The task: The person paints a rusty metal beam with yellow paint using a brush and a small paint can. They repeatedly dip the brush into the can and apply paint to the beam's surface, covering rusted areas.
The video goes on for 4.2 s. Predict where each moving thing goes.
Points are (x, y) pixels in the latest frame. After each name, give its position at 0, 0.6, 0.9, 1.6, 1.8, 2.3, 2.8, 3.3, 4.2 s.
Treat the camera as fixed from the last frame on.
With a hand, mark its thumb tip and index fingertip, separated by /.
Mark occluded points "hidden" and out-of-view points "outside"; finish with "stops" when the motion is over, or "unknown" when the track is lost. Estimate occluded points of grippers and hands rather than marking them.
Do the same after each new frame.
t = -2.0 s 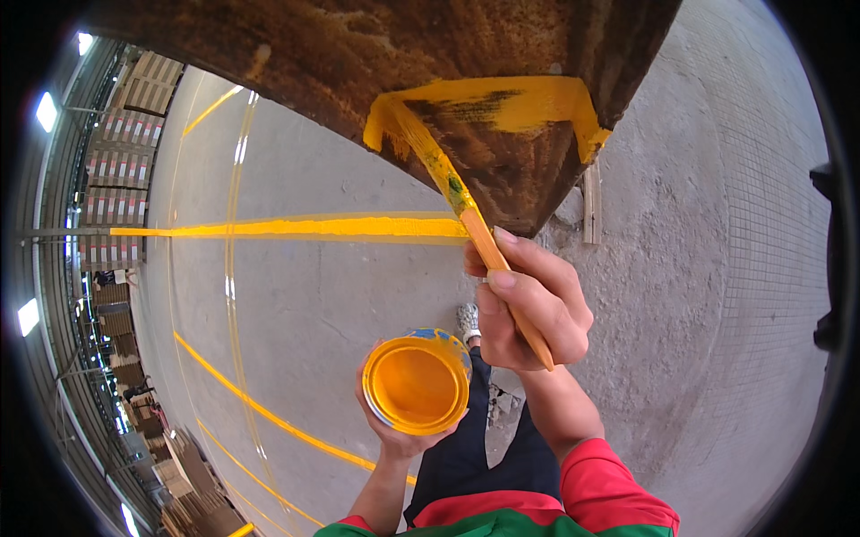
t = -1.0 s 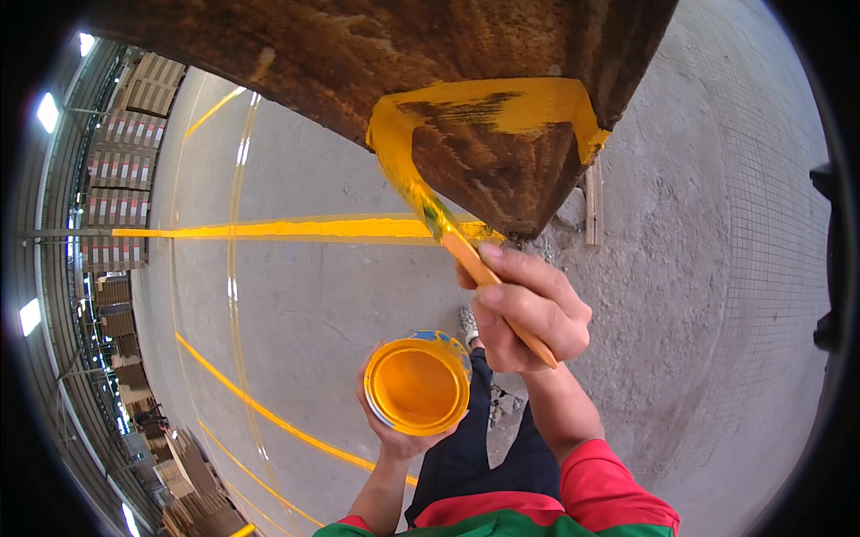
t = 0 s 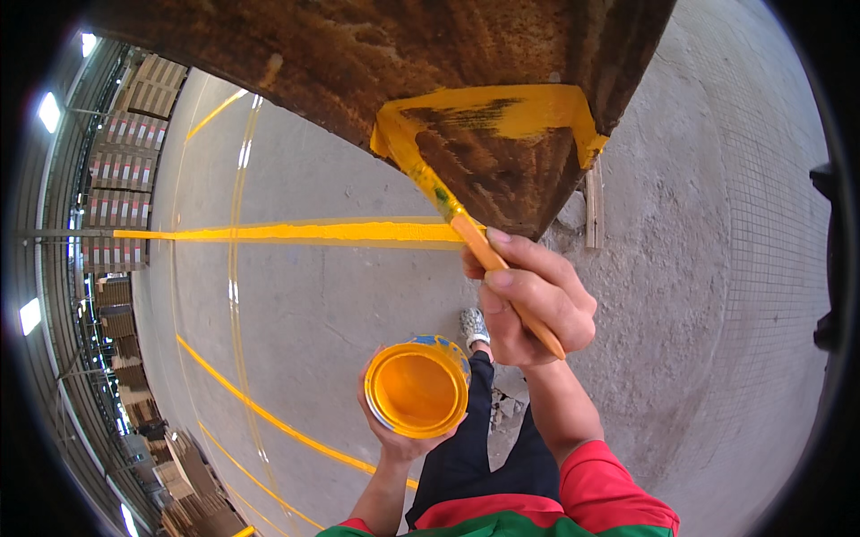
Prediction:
open can of yellow paint: (417, 388) (416, 389) (418, 389) (389, 385) (373, 363) (358, 358) stops
wooden-handled paintbrush: (465, 228) (471, 254) (488, 215) (478, 225) (491, 231) (578, 250) (476, 231) (566, 248) (531, 213)
left hand: (464, 421)/(370, 368) (462, 423)/(367, 368) (464, 422)/(370, 369) (431, 428)/(347, 360) (408, 407)/(334, 333) (386, 408)/(328, 320) (377, 404)/(317, 326) unknown
right hand: (486, 285)/(495, 271) (493, 312)/(501, 299) (514, 268)/(518, 254) (468, 263)/(474, 259) (500, 288)/(503, 280) (552, 302)/(567, 295) (474, 281)/(478, 275) (538, 286)/(553, 282) (527, 262)/(529, 256)

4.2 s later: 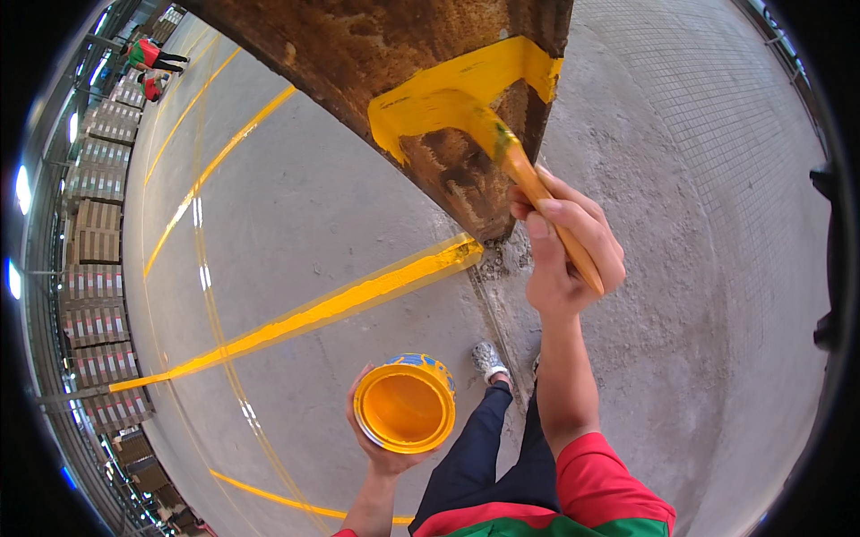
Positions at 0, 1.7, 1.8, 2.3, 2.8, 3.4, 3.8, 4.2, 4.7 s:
wooden-handled paintbrush: (519, 166) (522, 178) (507, 157) (549, 168) (543, 156) (520, 167) (520, 147) (531, 141) (561, 145)
right hand: (534, 211)/(535, 201) (553, 216)/(557, 204) (534, 204)/(536, 190) (548, 224)/(556, 214) (563, 211)/(568, 196) (558, 212)/(562, 196) (558, 186)/(564, 169) (566, 181)/(570, 161) (595, 197)/(600, 177)

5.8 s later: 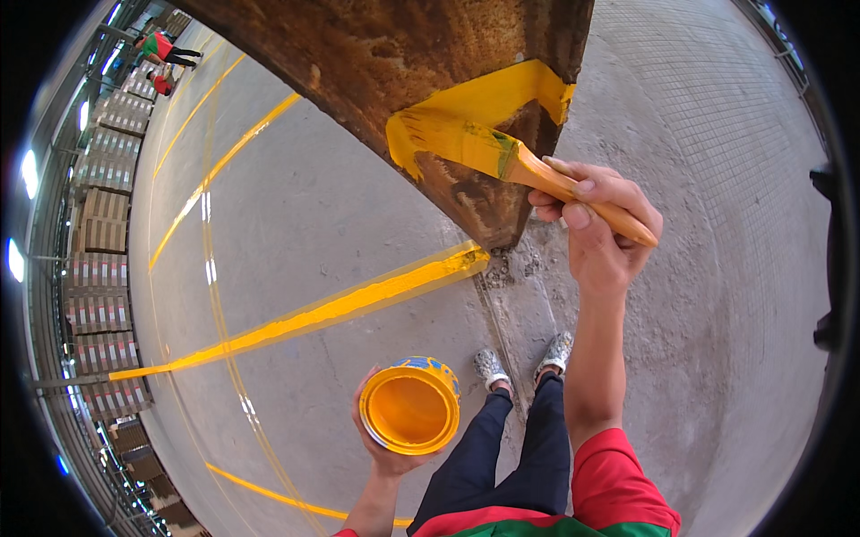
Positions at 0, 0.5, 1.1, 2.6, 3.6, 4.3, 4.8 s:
wooden-handled paintbrush: (525, 166) (540, 155) (568, 158) (525, 151) (585, 207) (464, 230) (448, 236)
right hand: (565, 202)/(573, 186) (575, 193)/(577, 173) (599, 204)/(606, 183) (565, 191)/(566, 168) (598, 263)/(614, 246) (471, 294)/(486, 281) (467, 280)/(475, 267)

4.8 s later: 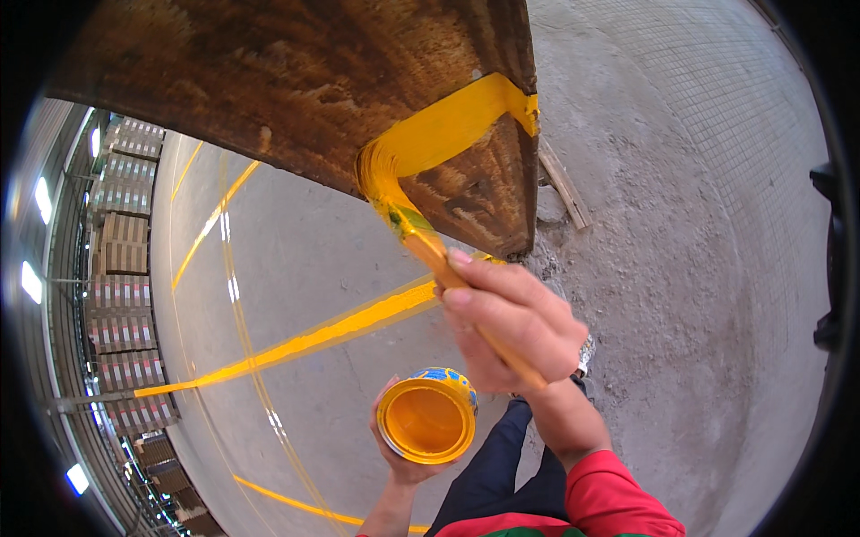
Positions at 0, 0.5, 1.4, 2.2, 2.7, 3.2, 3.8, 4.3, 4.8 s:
open can of yellow paint: (427, 418) (431, 417) (431, 417) (439, 414) (450, 413) (453, 413) (453, 412) stops
wooden-handled paintbrush: (434, 258) (468, 235) (479, 210) (520, 221) (485, 195) (480, 188) (512, 181) (569, 216) (470, 242)
left hand: (471, 453)/(382, 397) (474, 453)/(385, 397) (475, 454)/(386, 397) (485, 449)/(391, 393) (500, 446)/(401, 394) (503, 445)/(405, 394) (503, 445)/(405, 395) (501, 447)/(403, 394) (495, 447)/(399, 393)
right hand: (457, 298)/(459, 286) (487, 276)/(490, 252) (515, 242)/(508, 222) (566, 258)/(569, 239) (512, 222)/(518, 202) (511, 221)/(515, 197) (536, 212)/(541, 186) (587, 266)/(605, 247) (481, 279)/(507, 266)

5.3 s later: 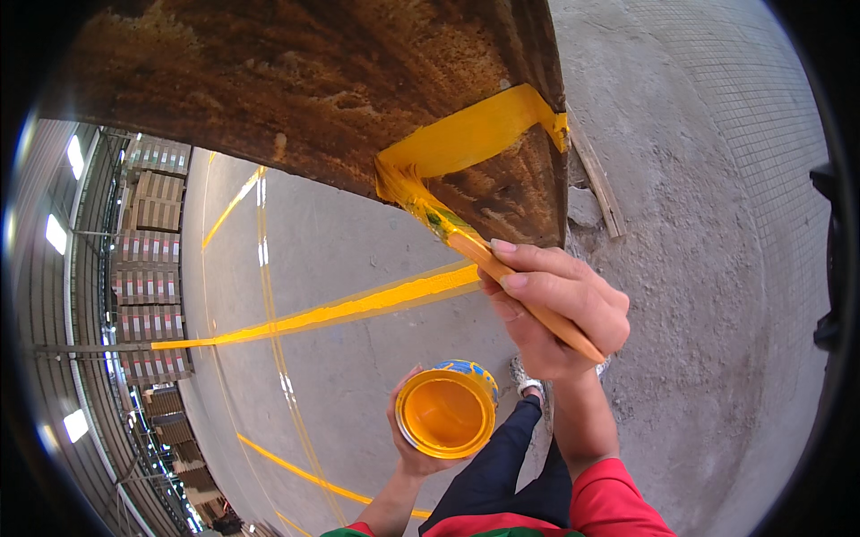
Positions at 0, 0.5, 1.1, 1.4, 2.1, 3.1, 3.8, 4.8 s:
wooden-handled paintbrush: (480, 254) (478, 254) (476, 255) (479, 252) (488, 247) (529, 237) (506, 212) (508, 215)
right hand: (490, 293)/(506, 273) (493, 293)/(504, 273) (495, 285)/(505, 280) (498, 290)/(504, 284) (507, 287)/(517, 277) (556, 313)/(586, 273) (523, 277)/(549, 257) (523, 277)/(549, 260)

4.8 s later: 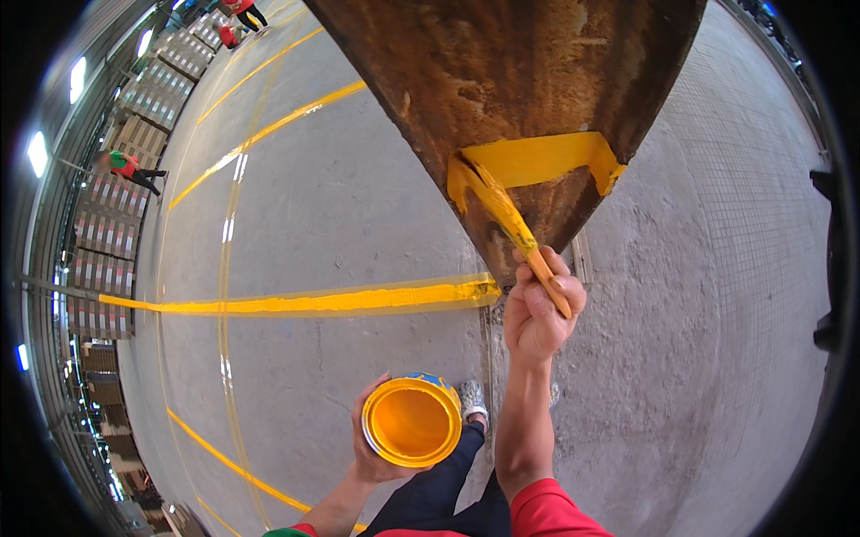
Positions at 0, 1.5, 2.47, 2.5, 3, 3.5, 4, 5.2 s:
open can of yellow paint: (411, 420) (412, 424) (440, 535) outside (306, 528) (193, 470) (154, 381) (147, 347)
wooden-handled paintbrush: (523, 238) (548, 253) (777, 415) (782, 419) outside (164, 471) (126, 339) (127, 269)
left hand: (446, 464)/(374, 389) (446, 469)/(373, 392) outside/(397, 516) outside/(394, 518) outside/(268, 497) (219, 499)/(173, 446) (167, 406)/(148, 366) (157, 351)/(141, 350)
right hand: (523, 298)/(554, 286) (560, 307)/(583, 284) unknown

